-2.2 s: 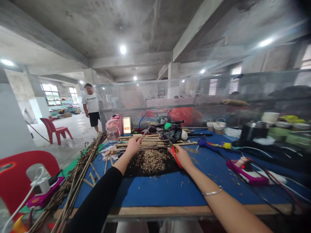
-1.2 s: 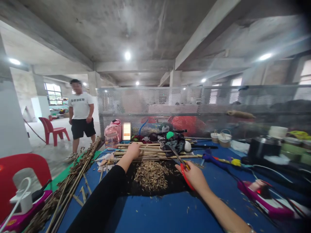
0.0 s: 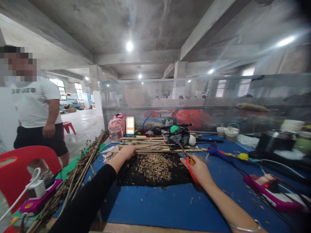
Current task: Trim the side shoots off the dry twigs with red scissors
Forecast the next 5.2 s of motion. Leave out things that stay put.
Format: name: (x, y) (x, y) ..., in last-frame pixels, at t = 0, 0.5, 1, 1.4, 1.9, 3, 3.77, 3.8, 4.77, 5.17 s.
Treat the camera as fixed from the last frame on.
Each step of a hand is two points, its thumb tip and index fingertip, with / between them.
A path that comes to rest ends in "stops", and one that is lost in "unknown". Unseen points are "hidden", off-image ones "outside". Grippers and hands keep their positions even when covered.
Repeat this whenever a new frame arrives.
red and yellow scissors: (188, 162) (188, 164) (189, 171) (192, 192) hidden hidden hidden hidden hidden hidden
short dry twig: hidden hidden (143, 148) (151, 164) (148, 170) (150, 174) (148, 161) (149, 161) (150, 161) (147, 155)
left hand: (132, 155)/(135, 156) (138, 148)/(139, 148) (142, 142)/(143, 142) (152, 160)/(149, 159) (147, 157)/(148, 166) (147, 160)/(145, 172) (142, 154)/(142, 152) (142, 154)/(142, 152) (148, 161)/(152, 155) (148, 161)/(149, 155)
right hand: (184, 160)/(187, 162) (182, 160)/(185, 162) (180, 162)/(187, 165) (185, 173)/(189, 172) (156, 175)/(155, 181) (157, 179)/(156, 187) (153, 162)/(156, 171) (153, 162)/(157, 171) unknown

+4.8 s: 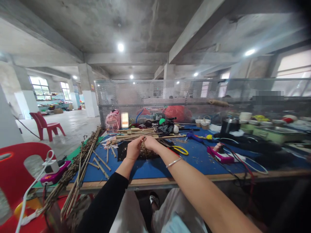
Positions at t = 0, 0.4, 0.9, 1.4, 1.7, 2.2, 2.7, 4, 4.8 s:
red and yellow scissors: (177, 150) (177, 150) (177, 150) (177, 150) (177, 150) (177, 150) (177, 150) (157, 146) (156, 148)
short dry twig: (143, 139) (141, 136) (139, 135) (139, 138) (130, 136) hidden hidden (130, 146) (130, 146)
short dry twig: hidden hidden hidden (152, 137) (157, 138) (153, 135) (144, 145) (144, 144) (147, 150)
left hand: (142, 141)/(144, 136) (142, 141)/(142, 137) (142, 138)/(143, 139) (142, 141)/(143, 143) (132, 140)/(131, 142) (141, 139)/(142, 140) (147, 146)/(147, 140) (146, 141)/(146, 141) (149, 145)/(150, 144)

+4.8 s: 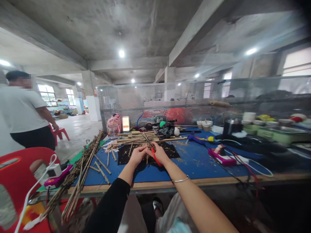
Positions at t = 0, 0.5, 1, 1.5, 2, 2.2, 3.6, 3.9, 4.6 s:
right hand: (147, 152)/(150, 145) (148, 152)/(150, 146) (148, 150)/(150, 148) (147, 151)/(151, 143) (147, 152)/(150, 145) (147, 151)/(150, 147) (148, 150)/(154, 149) (147, 152)/(152, 149) (147, 151)/(153, 152)

